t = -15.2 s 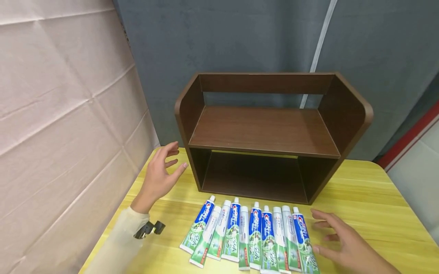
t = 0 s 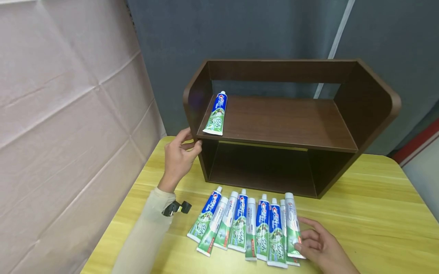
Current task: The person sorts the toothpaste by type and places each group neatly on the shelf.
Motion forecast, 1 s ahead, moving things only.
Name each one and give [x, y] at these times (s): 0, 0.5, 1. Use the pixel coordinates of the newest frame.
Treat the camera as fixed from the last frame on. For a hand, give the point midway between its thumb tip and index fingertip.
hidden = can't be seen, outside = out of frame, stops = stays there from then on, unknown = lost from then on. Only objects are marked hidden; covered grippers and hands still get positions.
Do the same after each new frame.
white and green toothpaste tube: [293, 225] [279, 221] [267, 208]
right hand: [298, 233] [285, 230] [271, 217]

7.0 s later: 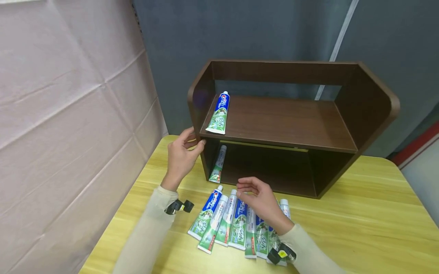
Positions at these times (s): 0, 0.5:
right hand: [237, 189] [251, 195]

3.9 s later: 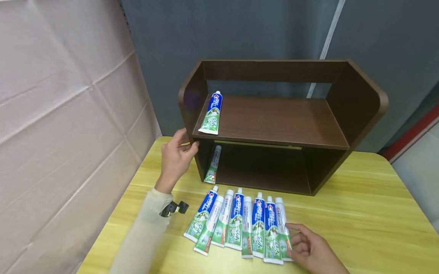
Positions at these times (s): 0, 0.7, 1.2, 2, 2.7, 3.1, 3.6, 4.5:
white and green toothpaste tube: [283, 229] [284, 227] [283, 223] [271, 207] [256, 195] [248, 187] [239, 178] [229, 166]
right hand: [286, 242] [289, 242] [288, 235] [277, 223] [260, 211] [252, 201] [242, 190] [230, 176]

